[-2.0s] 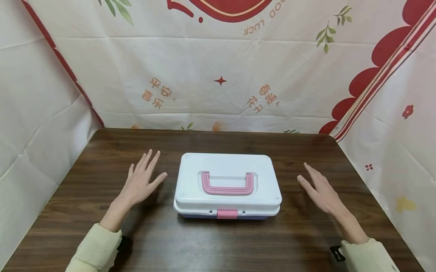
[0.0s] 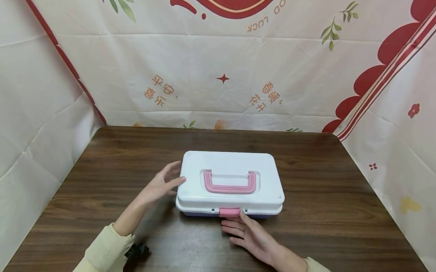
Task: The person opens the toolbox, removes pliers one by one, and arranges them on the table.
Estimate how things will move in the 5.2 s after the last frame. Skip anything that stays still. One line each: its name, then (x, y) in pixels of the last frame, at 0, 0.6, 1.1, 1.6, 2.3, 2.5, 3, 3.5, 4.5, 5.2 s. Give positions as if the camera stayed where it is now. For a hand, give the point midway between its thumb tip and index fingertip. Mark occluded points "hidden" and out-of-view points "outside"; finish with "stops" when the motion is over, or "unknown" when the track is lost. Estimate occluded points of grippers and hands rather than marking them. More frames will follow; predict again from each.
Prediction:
right hand: (240, 215) (240, 216) (239, 214) (236, 228) (240, 238) (241, 236) (244, 234) (277, 193) (280, 193) (288, 173)

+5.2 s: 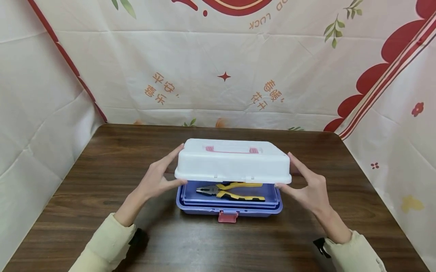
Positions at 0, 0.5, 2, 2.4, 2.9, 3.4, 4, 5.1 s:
white and purple toolbox: (231, 176) (231, 172) (230, 167) stops
left hand: (192, 164) (193, 138) (195, 133) (196, 137) (196, 138) (189, 134) (193, 172) (193, 176)
right hand: (289, 172) (289, 146) (272, 134) (270, 138) (271, 139) (280, 124) (254, 106) (232, 121)

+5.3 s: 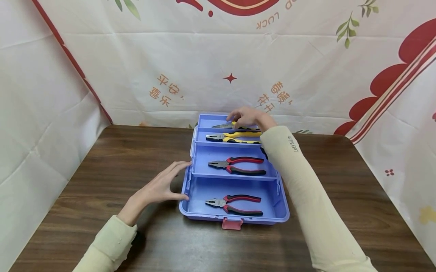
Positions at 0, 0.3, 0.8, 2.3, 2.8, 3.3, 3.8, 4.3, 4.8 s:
yellow needle-nose pliers: (236, 126) (236, 126) (237, 125) (260, 113) (276, 117) (294, 132) (302, 154) (296, 173) (295, 182)
right hand: (237, 125) (237, 125) (236, 124) (260, 100) (279, 101) (297, 115) (306, 137) (298, 157) (297, 166)

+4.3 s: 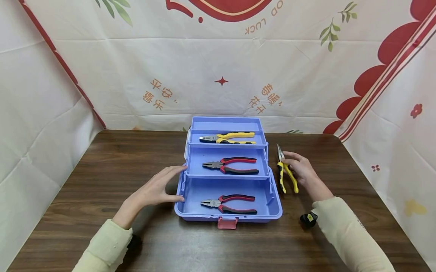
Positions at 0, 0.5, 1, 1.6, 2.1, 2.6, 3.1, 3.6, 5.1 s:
yellow needle-nose pliers: (285, 169) (284, 179) (285, 183) (285, 182) (285, 191) stops
right hand: (289, 156) (288, 165) (290, 170) (291, 169) (289, 139) (246, 126) (231, 127) (228, 128) (225, 137)

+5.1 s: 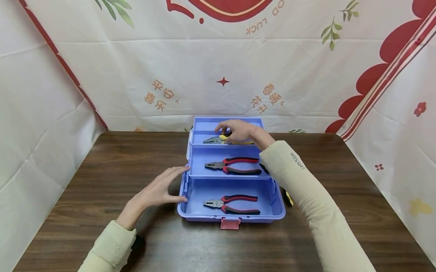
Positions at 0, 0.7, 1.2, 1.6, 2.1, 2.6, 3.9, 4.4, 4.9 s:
yellow combination pliers: (229, 139) (230, 139) (233, 133) (238, 123) (255, 116) (274, 115) (306, 163) (310, 176) (311, 184)
right hand: (227, 138) (227, 138) (230, 129) (236, 115) (254, 104) (274, 101) (310, 151) (311, 164) (309, 170)

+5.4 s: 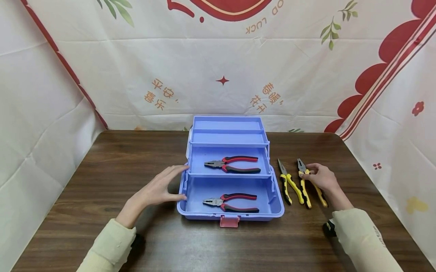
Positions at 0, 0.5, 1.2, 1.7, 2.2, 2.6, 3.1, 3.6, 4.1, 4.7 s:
yellow combination pliers: (309, 182) (306, 172) (306, 172) (306, 172) (306, 172) (306, 172) (306, 172) (306, 172) (306, 172) hidden
red and black pliers: (232, 164) (232, 164) (232, 164) (232, 164) (232, 165) (234, 168) (233, 167) (236, 167) (238, 167) (242, 158)
right hand: (311, 172) (313, 166) (270, 144) (239, 150) (230, 157) (229, 161) (229, 166) (230, 168) (233, 169) (237, 156)

